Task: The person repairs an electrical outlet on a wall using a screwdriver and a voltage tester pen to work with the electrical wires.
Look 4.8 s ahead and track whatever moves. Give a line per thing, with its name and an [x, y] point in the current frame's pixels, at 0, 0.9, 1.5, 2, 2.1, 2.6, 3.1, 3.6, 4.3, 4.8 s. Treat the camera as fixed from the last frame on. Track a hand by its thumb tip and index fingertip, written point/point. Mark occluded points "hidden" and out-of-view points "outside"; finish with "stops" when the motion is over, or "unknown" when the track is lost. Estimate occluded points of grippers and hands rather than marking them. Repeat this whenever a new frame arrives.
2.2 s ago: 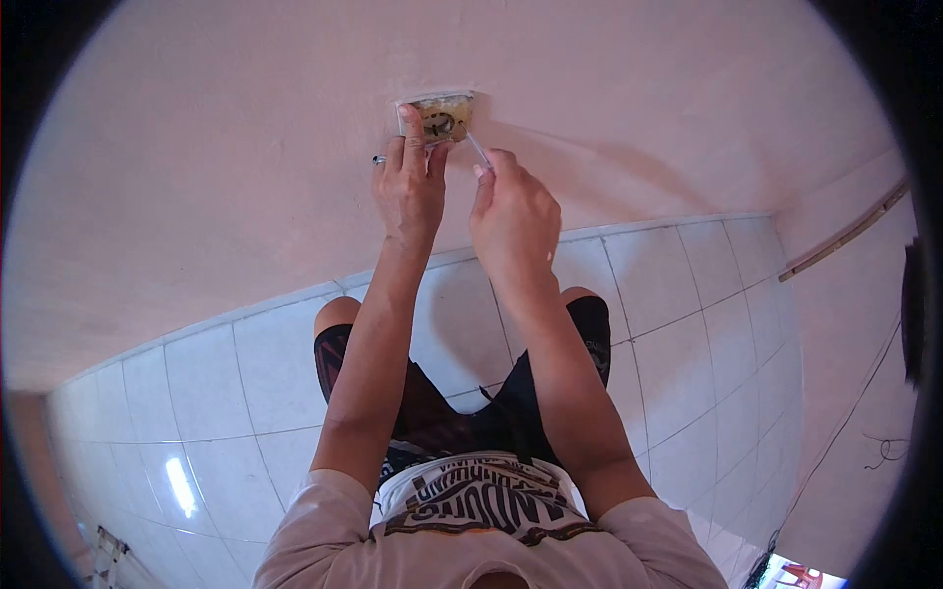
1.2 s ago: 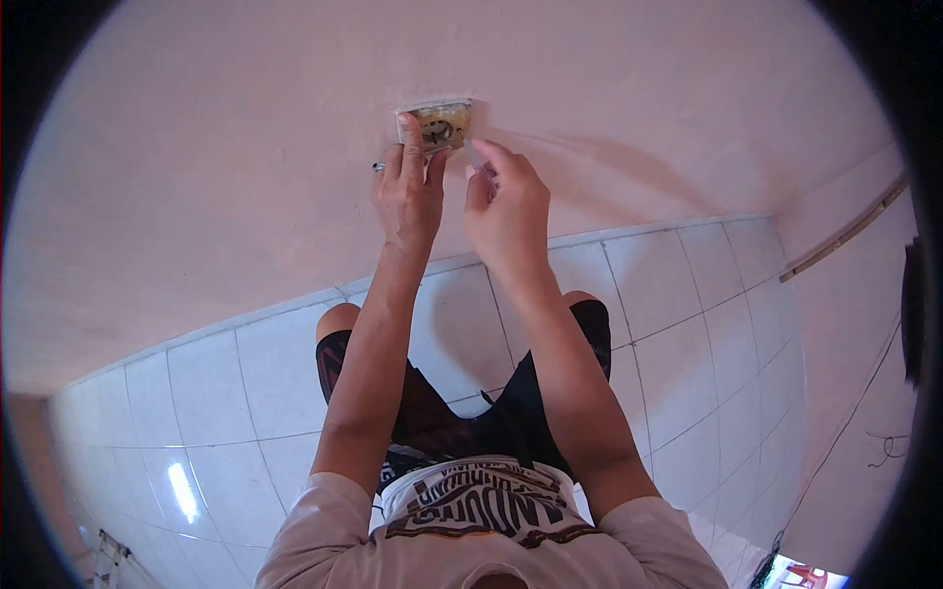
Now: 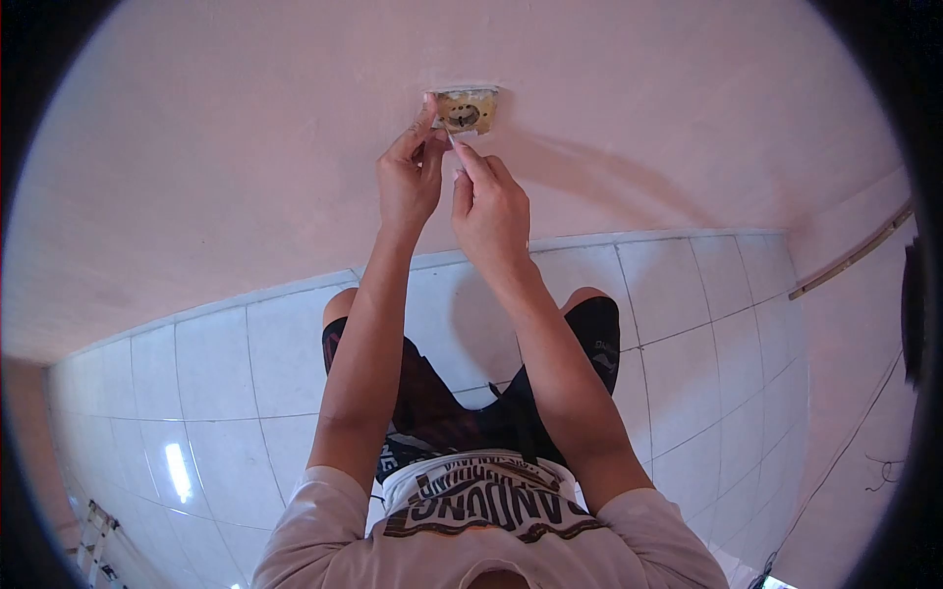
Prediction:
left hand: [438, 139]/[433, 102] [436, 140]/[433, 100] [440, 137]/[433, 101] [439, 137]/[434, 101] [440, 138]/[434, 100] [430, 137]/[433, 127] [444, 126]/[459, 134] [437, 129]/[456, 133] stops
right hand: [465, 176]/[460, 146] [454, 181]/[454, 145] [456, 180]/[456, 145] [455, 180]/[456, 146] [455, 178]/[457, 147] [460, 160]/[445, 140] [455, 156]/[458, 143] [451, 163]/[434, 160] [447, 158]/[460, 137] [452, 150]/[445, 154]

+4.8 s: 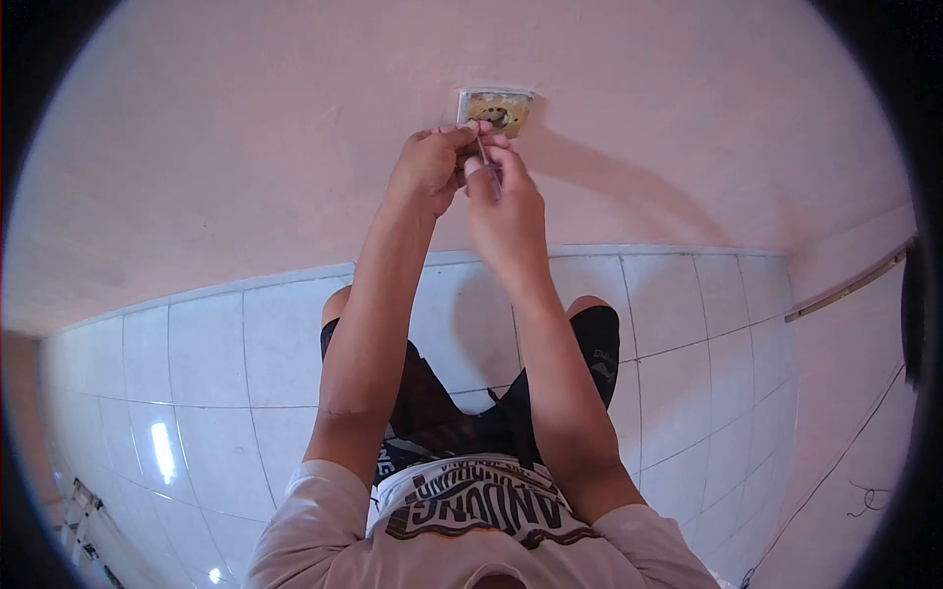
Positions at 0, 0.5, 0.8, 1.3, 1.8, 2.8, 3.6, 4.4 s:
right hand: [486, 155]/[476, 158] [491, 162]/[472, 155] [470, 171]/[477, 161] [481, 155]/[489, 133] [486, 156]/[477, 147] [477, 169]/[460, 154] [479, 164]/[473, 152] [478, 168]/[488, 135]

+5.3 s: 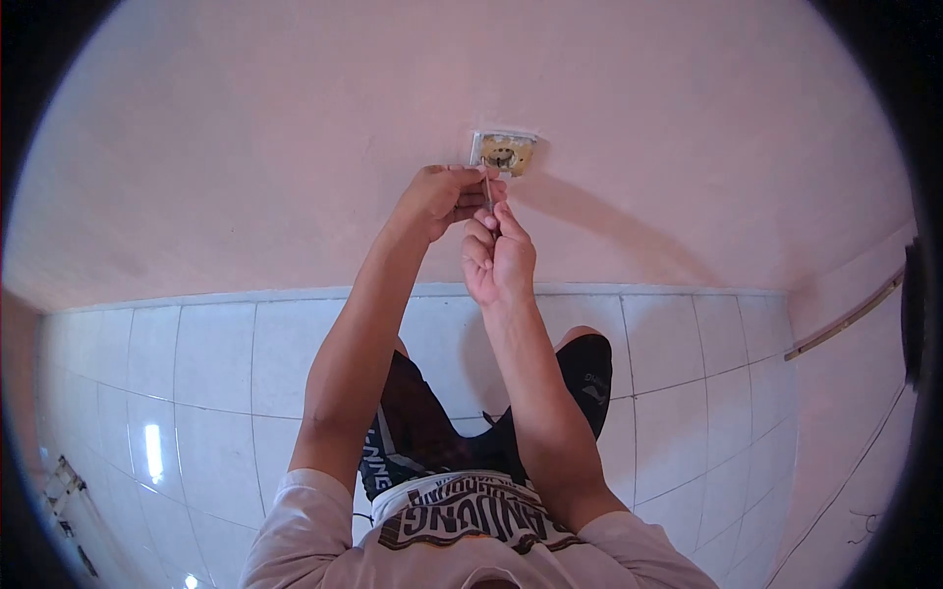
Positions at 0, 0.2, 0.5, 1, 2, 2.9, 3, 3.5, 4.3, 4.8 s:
clear voltage tester screwdriver: [491, 203] [489, 186] [489, 197] [489, 191] [489, 199] [503, 179] [490, 166] [452, 228] [356, 410] [558, 311]
left hand: [482, 169]/[492, 176] [479, 167]/[489, 172] [481, 165]/[489, 173] [481, 162]/[489, 172] [474, 152]/[496, 173] [400, 234]/[413, 240] [318, 272]/[338, 291] outside outside outside
right hand: [488, 203]/[479, 189] [493, 198]/[482, 186] [486, 201]/[484, 179] [488, 198]/[485, 180] [496, 190]/[482, 180] [496, 197]/[496, 173] [486, 170]/[486, 161] [497, 268]/[508, 272] [349, 446]/[366, 423] [525, 339]/[553, 342]

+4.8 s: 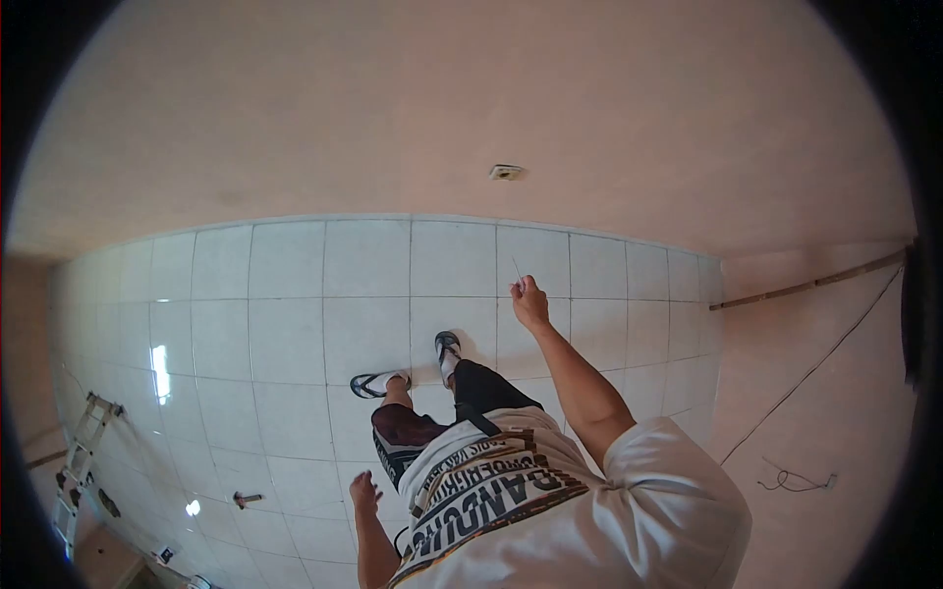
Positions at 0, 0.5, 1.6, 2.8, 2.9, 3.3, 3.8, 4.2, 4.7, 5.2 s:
clear voltage tester screwdriver: [520, 278] [536, 270] [525, 191] [512, 181] [513, 182] [514, 182] [512, 182] [515, 180] [506, 198] [499, 188]
left hand: [368, 470]/[366, 469] [424, 300]/[414, 295] [488, 181]/[493, 182] [489, 180]/[493, 181] [491, 179]/[495, 181] [492, 179]/[492, 181] [492, 178]/[504, 166] stops
right hand: [508, 286]/[518, 288] [523, 275]/[527, 273] [519, 196]/[523, 190] [496, 176]/[521, 176] [496, 175]/[520, 176] [496, 172]/[518, 174] [498, 176]/[522, 175] [505, 178]/[523, 177] [504, 206]/[511, 197] [497, 202]/[502, 191]

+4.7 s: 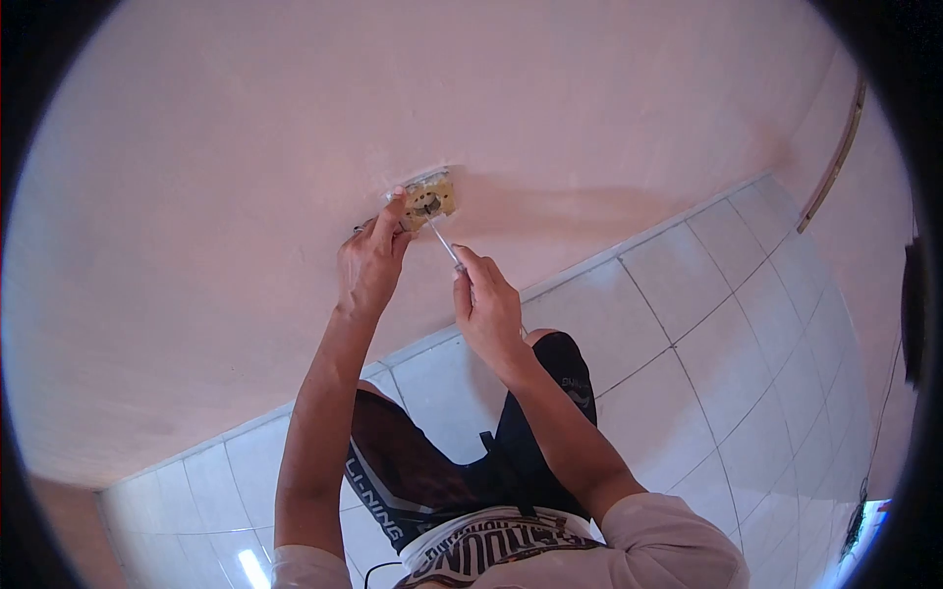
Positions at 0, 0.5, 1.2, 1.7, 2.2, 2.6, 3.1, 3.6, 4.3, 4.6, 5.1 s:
clear voltage tester screwdriver: [452, 255] [425, 243] [426, 246] [423, 241] [422, 241] [423, 242] [419, 237] [424, 251] [417, 234] [433, 245] [422, 239]
right hand: [461, 275]/[460, 245] [442, 276]/[433, 244] [441, 275]/[434, 244] [440, 278]/[429, 239] [440, 277]/[430, 242] [442, 275]/[431, 242] [432, 276]/[428, 239] [421, 262]/[423, 240] [424, 259]/[424, 233] [432, 247]/[423, 232] [427, 258]/[426, 232]

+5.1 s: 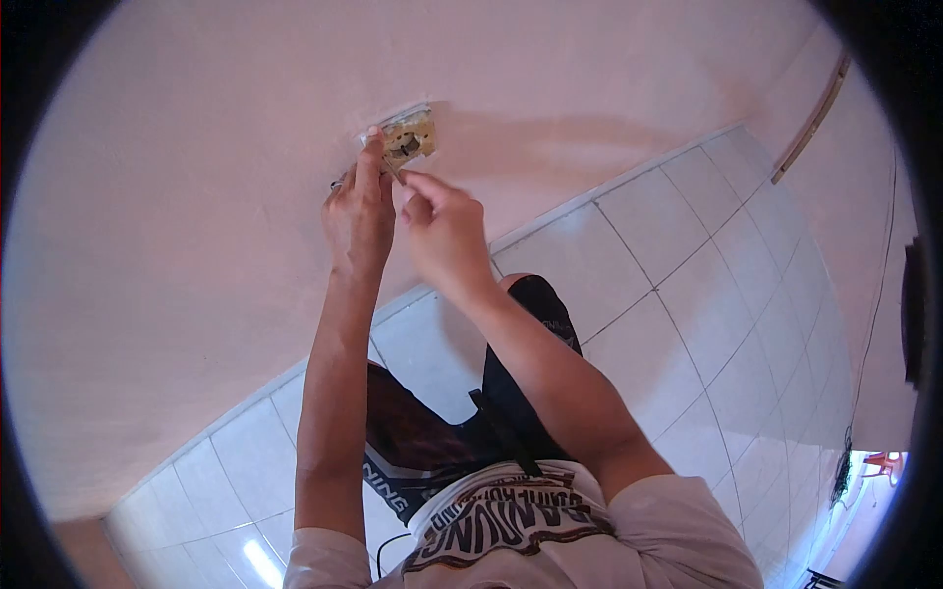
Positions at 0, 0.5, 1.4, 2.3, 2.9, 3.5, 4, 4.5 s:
clear voltage tester screwdriver: [402, 183] [398, 183] [459, 188] [450, 161] [447, 157] [444, 156] [452, 157] [454, 161]
right hand: [410, 203]/[406, 175] [410, 201]/[407, 174] [454, 202]/[450, 171] [468, 192]/[456, 162] [460, 174]/[454, 149] [454, 165]/[451, 148] [455, 165]/[454, 140] [462, 169]/[449, 161]

